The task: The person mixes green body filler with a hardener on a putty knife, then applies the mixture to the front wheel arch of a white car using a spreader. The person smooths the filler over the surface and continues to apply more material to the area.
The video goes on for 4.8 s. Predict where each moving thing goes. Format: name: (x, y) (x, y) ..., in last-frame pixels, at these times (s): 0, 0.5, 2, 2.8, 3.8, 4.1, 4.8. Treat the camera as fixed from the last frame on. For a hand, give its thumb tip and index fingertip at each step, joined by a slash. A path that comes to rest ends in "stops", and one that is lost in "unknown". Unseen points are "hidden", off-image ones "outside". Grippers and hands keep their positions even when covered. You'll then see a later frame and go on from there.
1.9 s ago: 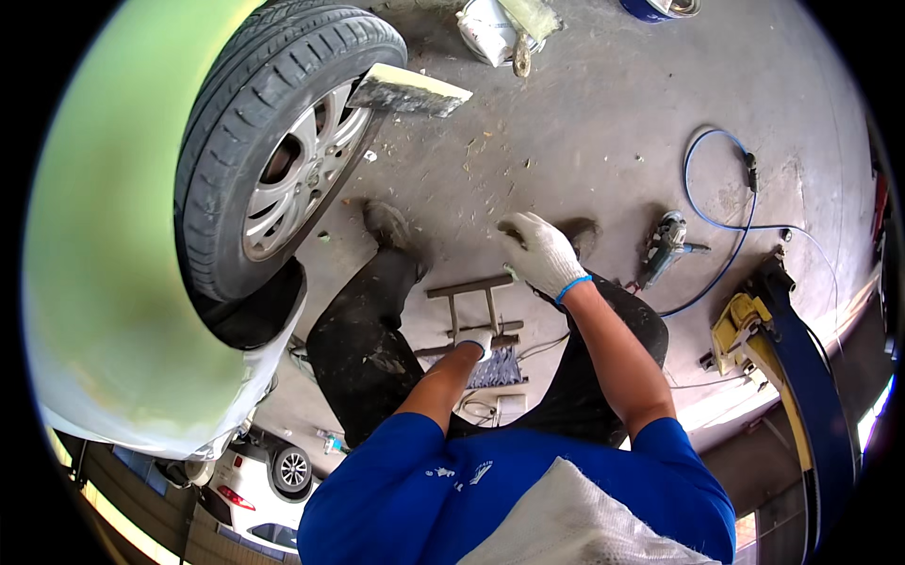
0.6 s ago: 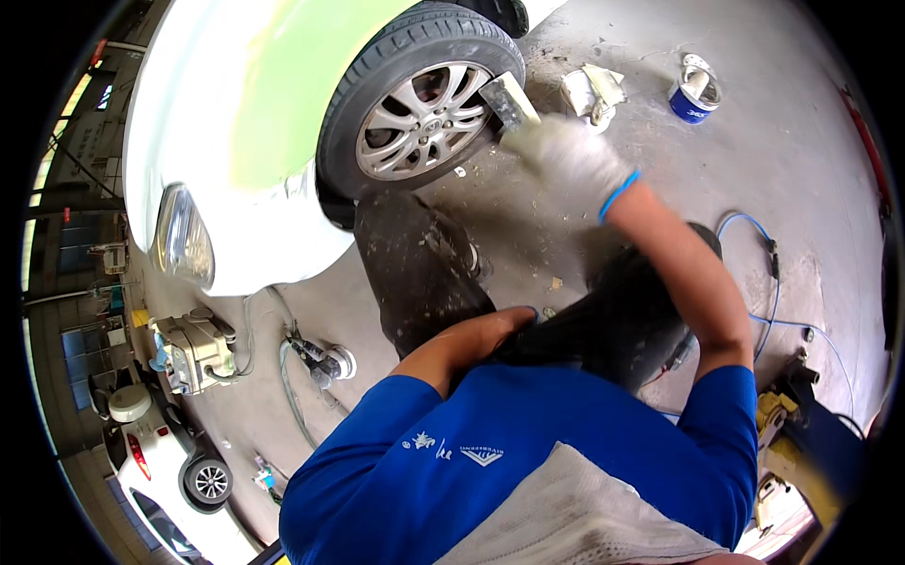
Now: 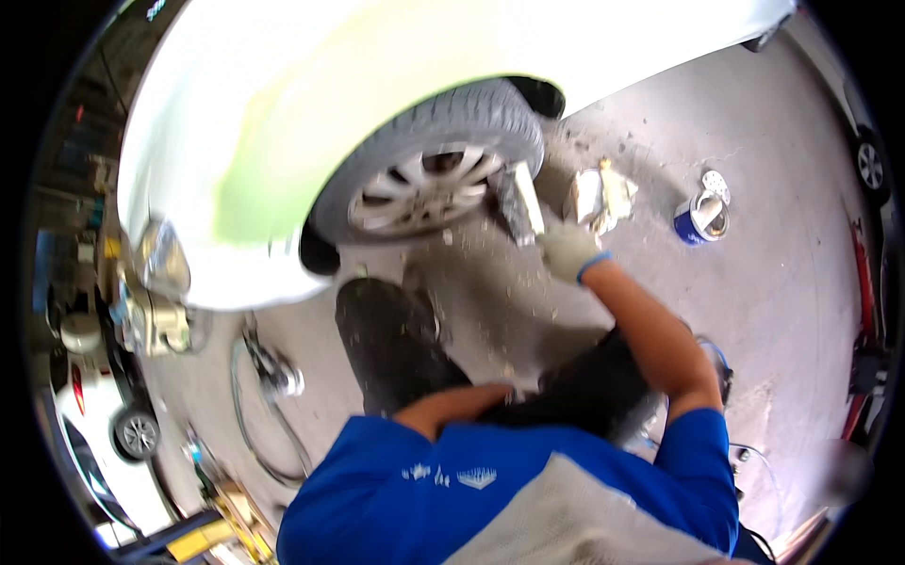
triangular putty knife with handle: (608, 206) (608, 206) (608, 206) (608, 206) (604, 199) (629, 196) (403, 282)
rectangular filler spreader: (618, 191) (618, 191) (618, 191) (618, 191) (610, 188) (629, 185) (428, 301)
left hand: (529, 380)/(547, 378) (520, 454)/(527, 448) outside (419, 536)/(422, 491) (310, 338)/(279, 321) (324, 322)/(295, 302) (446, 314)/(456, 302)
right hand: (547, 241)/(544, 234) (521, 290)/(519, 277) (510, 345)/(510, 336) (535, 326)/(531, 313) (585, 213)/(610, 202) (609, 221)/(630, 204) (471, 375)/(462, 331)

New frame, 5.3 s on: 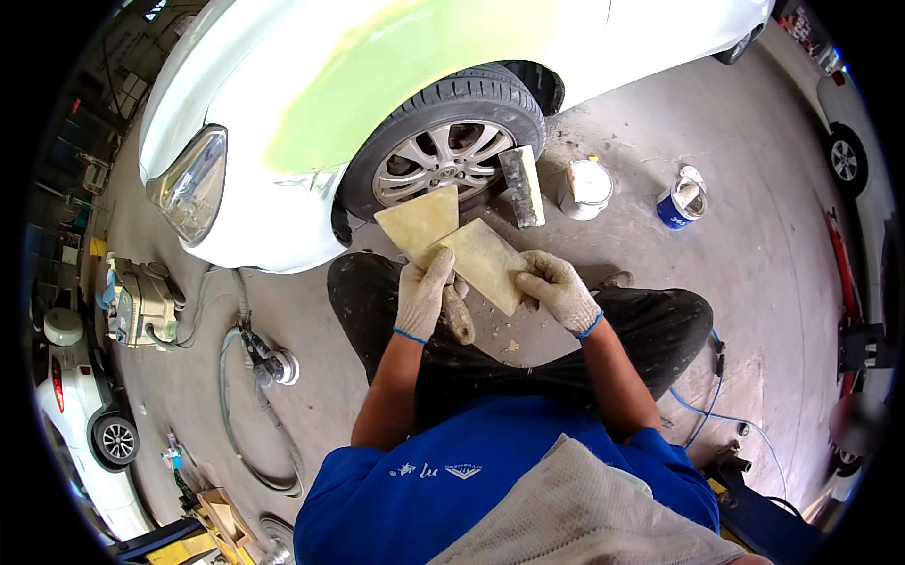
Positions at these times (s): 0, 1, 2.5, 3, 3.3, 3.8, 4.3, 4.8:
triangular putty knife with handle: (424, 234) (390, 251) (341, 238) (352, 234) stops
rectangular filler spreader: (486, 264) (477, 298) (616, 82) (614, 78) (604, 75) (606, 79) (604, 89) (593, 118)
left hand: (449, 254)/(459, 266) (420, 278)/(418, 274) (356, 259)/(351, 267) (368, 258)/(360, 266) (369, 259)/(362, 268) (368, 258)/(362, 266) stops
right hand: (517, 278)/(508, 267) (472, 296)/(467, 284) (616, 96)/(616, 95) (594, 79)/(595, 77) (593, 78)/(594, 75) (595, 83)/(596, 80) (597, 97)/(597, 93) (588, 134)/(587, 132)

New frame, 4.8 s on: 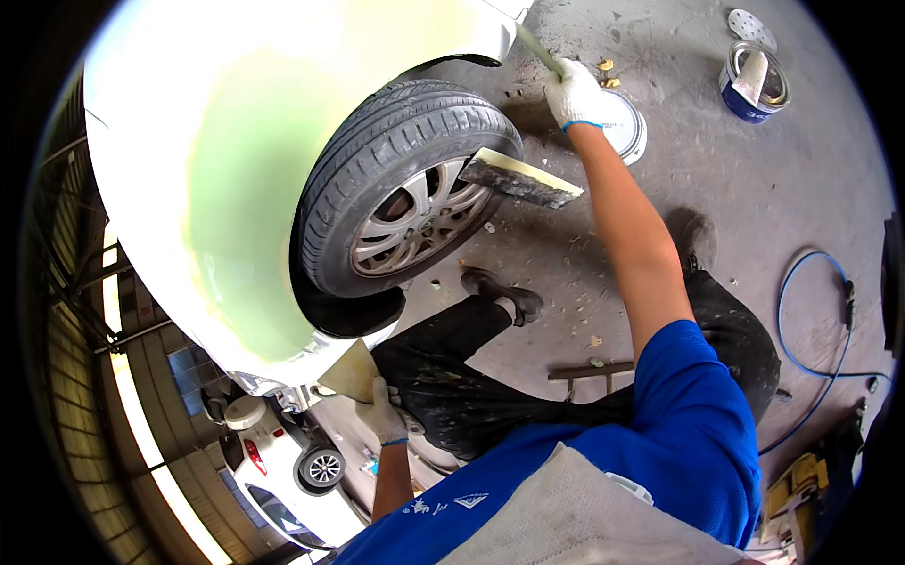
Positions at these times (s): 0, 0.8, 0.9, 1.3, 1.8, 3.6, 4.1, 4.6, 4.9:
triangular putty knife with handle: (353, 374) (352, 375) (351, 373) (347, 371) (346, 360) stops
rectangular filler spreader: (539, 49) (573, 21) (575, 32) (501, 62) (485, 52) (452, 46) (471, 53) (386, 42) (446, 31)
left hand: (378, 378)/(380, 382) (377, 377)/(379, 381) (376, 375)/(379, 379) (373, 373)/(372, 375) (371, 362)/(370, 365) (370, 359)/(369, 363) (371, 361)/(371, 364) stops
right hand: (553, 70)/(553, 65) (590, 27)/(597, 23) (609, 26)/(610, 23) (522, 49)/(523, 50) (497, 37)/(506, 30) (466, 26)/(475, 10) (482, 34)/(492, 24) (410, 6)/outside (459, 4)/outside

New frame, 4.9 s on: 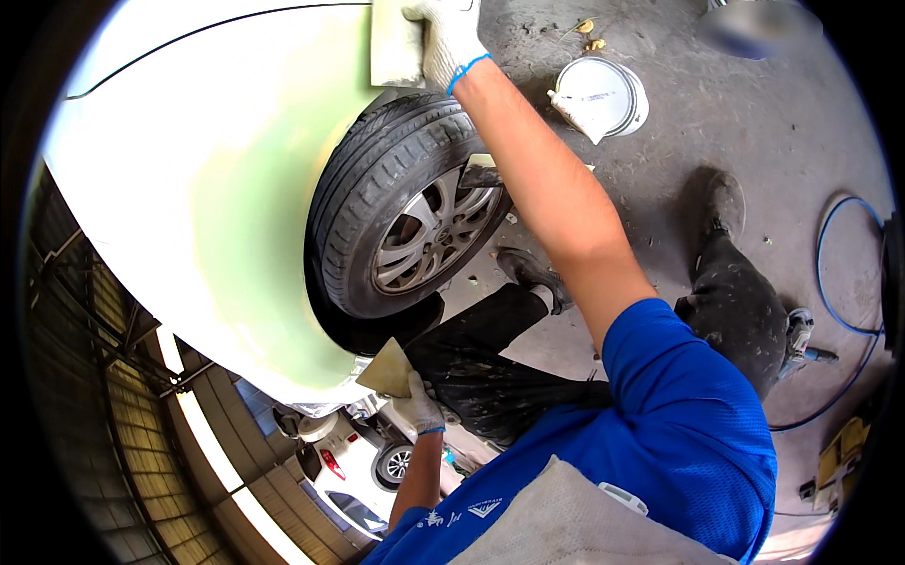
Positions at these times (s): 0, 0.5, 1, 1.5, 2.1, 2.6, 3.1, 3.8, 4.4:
triangular putty knife with handle: (390, 371) (386, 365) (381, 357) (388, 368) (390, 370) (388, 368) (391, 371) (412, 407) (412, 423)
rectangular filler spreader: (397, 42) (443, 30) (405, 12) (362, 20) (355, 6) outside (451, 4) (485, 102) (511, 331)
left hand: (412, 371)/(415, 375) (408, 363)/(410, 369) (405, 356)/(406, 360) (411, 367)/(413, 372) (414, 368)/(413, 372) (412, 365)/(413, 370) (416, 367)/(417, 372) (438, 394)/(441, 393) (434, 406)/(433, 398)
right hand: (399, 12)/(391, 2) (458, 7)/(441, 2) outside outside outside (390, 8)/(381, 2) (474, 15)/(472, 12) (499, 132)/(510, 104) (523, 342)/(523, 337)

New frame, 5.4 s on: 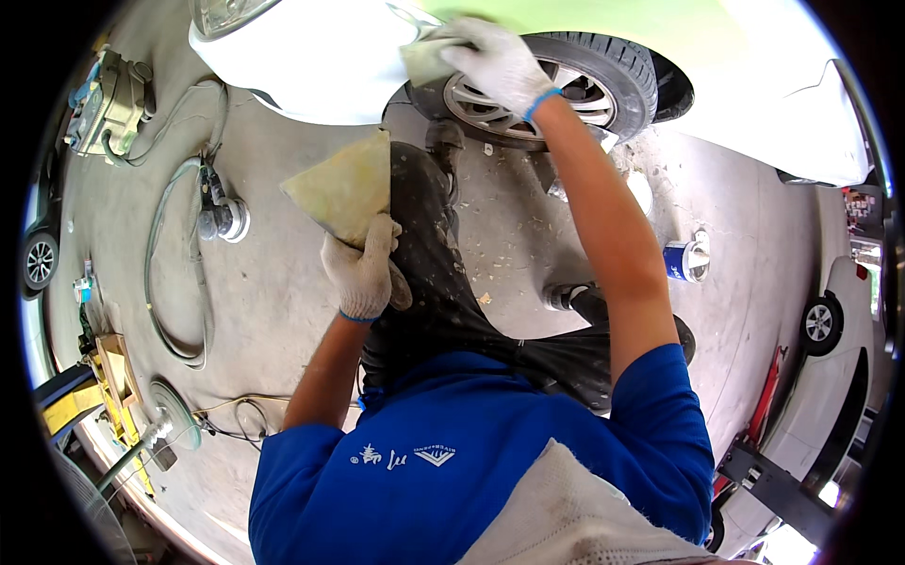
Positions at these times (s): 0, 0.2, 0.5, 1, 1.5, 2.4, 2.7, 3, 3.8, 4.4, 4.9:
triangular putty knife with handle: (348, 198) (345, 197) (375, 203) (439, 299) (440, 323) (447, 318) stops
rectangular filler spreader: (430, 59) (530, 103) (524, 90) (516, 115) (485, 155) (544, 179) (477, 153) (468, 144) (541, 219) (505, 214) (506, 221)
left hand: (380, 216)/(380, 217) (376, 215)/(376, 218) (397, 241)/(395, 237) (420, 330)/(406, 327) (404, 371)/(396, 356) (416, 133)/(428, 152) (457, 131)/(458, 149) (460, 140)/(456, 151) (525, 3)/outside (520, 6)/outside unknown
right hand: (445, 51)/(438, 37) (545, 96)/(543, 90) (537, 85)/(536, 71) (538, 100)/(531, 87) (504, 142)/(495, 128) (568, 180)/(568, 165) (517, 189)/(502, 175) (508, 182)/(487, 140) (549, 244)/(548, 233) (522, 239)/(521, 233) (523, 245)/(522, 241)

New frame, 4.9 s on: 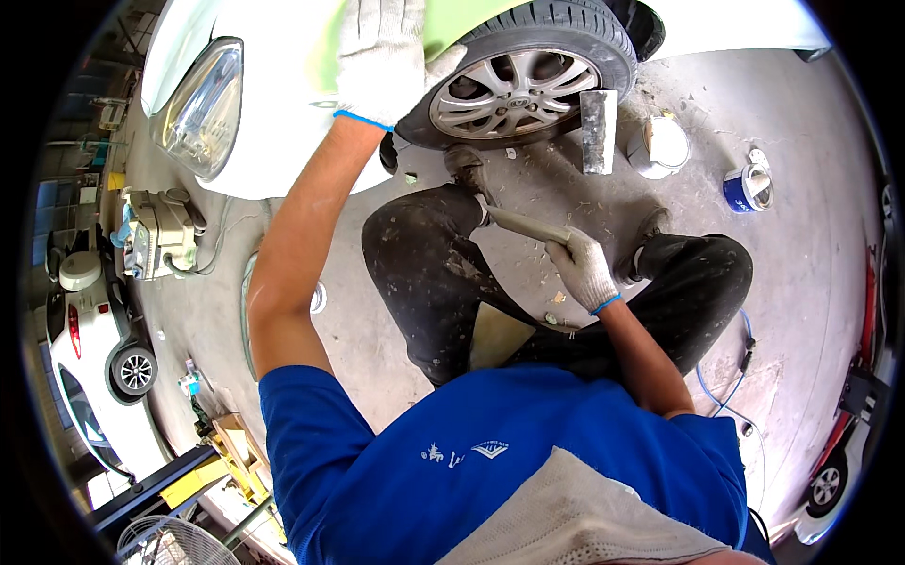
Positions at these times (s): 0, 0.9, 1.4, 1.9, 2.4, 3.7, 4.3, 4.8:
rectangular filler spreader: (529, 226) (531, 230) (531, 231) (608, 193) (596, 56) hidden hidden (386, 118)
right hand: (553, 244)/(551, 239) (553, 247)/(553, 241) (553, 249)/(557, 249) (609, 214)/(601, 197) (620, 47)/(613, 24) outside outside (435, 106)/(393, 96)

